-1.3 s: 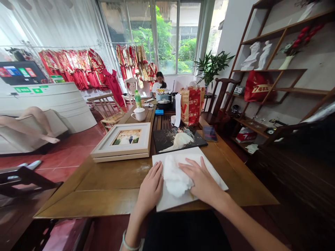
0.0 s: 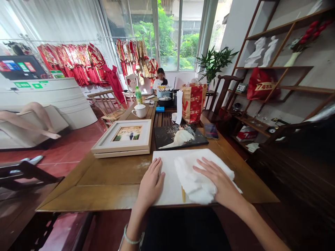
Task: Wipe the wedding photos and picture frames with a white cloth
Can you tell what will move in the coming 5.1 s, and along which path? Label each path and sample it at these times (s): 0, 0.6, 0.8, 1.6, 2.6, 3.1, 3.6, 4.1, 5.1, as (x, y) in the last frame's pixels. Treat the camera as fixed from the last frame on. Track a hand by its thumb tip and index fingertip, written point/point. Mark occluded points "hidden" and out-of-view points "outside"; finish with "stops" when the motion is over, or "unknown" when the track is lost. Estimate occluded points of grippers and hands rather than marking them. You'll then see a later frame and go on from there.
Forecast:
white cloth: (202, 177) (198, 157) (200, 168) (200, 156) (201, 158) (218, 199) (199, 160) (206, 195) (201, 193)
right hand: (208, 185)/(193, 169) (201, 165)/(191, 153) (205, 175)/(193, 161) (200, 164)/(192, 153) (202, 169)/(190, 151) (228, 222)/(199, 187) (200, 171)/(187, 152) (215, 219)/(186, 183) (215, 212)/(183, 183)

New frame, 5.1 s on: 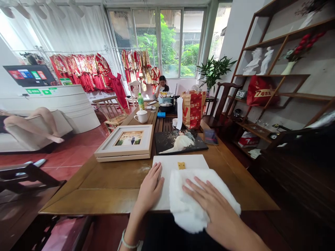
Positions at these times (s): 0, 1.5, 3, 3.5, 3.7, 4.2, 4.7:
white cloth: (200, 198) (176, 158) (181, 188) (190, 210) (193, 196) (204, 176) (207, 165)
right hand: (214, 218)/(182, 188) (179, 163)/(163, 162) (171, 202)/(165, 180) (187, 223)/(171, 205) (195, 204)/(179, 190) (207, 188)/(190, 172) (211, 175)/(197, 163)

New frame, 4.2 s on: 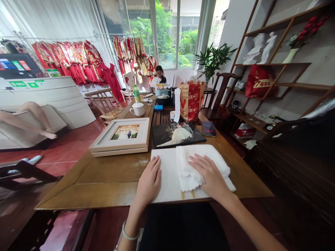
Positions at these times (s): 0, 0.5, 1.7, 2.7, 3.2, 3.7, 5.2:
white cloth: (202, 167) (205, 157) (201, 155) (201, 155) (220, 202) (196, 154) (195, 190)
right hand: (205, 179)/(188, 164) (209, 166)/(195, 155) (203, 164)/(188, 151) (199, 162)/(188, 151) (228, 226)/(198, 190) (196, 162)/(185, 146) (214, 211)/(176, 184)

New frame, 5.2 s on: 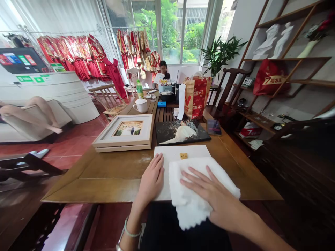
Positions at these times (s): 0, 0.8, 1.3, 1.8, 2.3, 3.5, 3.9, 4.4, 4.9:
white cloth: (199, 190) (190, 202) (181, 190) (186, 158) (180, 149) (191, 166) (198, 165) (200, 169) (202, 196)
right hand: (218, 212)/(179, 183) (194, 224)/(168, 195) (171, 211)/(160, 183) (189, 167)/(172, 160) (182, 155)/(168, 157) (193, 178)/(178, 162) (205, 179)/(183, 159) (201, 179)/(187, 161) (208, 200)/(187, 179)

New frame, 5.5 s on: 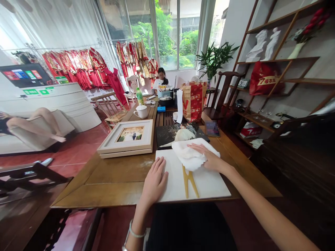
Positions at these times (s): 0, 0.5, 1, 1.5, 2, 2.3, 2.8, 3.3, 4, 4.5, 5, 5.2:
white cloth: (194, 153) (205, 205) (196, 152) (198, 197) (187, 154) (195, 177) (192, 161) (199, 187) (191, 163) (196, 182) (196, 155) (205, 171)
right hand: (198, 161)/(186, 147) (209, 219)/(192, 197) (197, 158)/(188, 147) (201, 209)/(189, 183) (190, 162)/(178, 149) (207, 195)/(180, 173) (194, 174)/(180, 161) (208, 210)/(182, 185) (196, 178)/(179, 165) (204, 200)/(183, 179) (202, 168)/(186, 152) (218, 191)/(191, 167)

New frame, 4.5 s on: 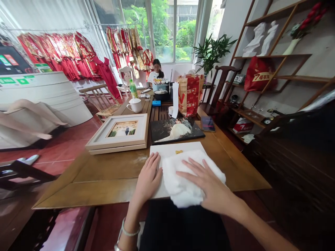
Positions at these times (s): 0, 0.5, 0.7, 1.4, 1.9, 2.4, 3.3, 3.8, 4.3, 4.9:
white cloth: (191, 177) (191, 150) (200, 166) (190, 148) (194, 187) (180, 152) (177, 157) (181, 166) (191, 152) (208, 182)
right hand: (198, 194)/(177, 174) (196, 162)/(181, 147) (212, 185)/(186, 162) (192, 160)/(179, 145) (210, 206)/(179, 190) (185, 166)/(171, 153) (181, 169)/(165, 157) (173, 183)/(165, 169) (189, 161)/(180, 148) (216, 202)/(191, 180)

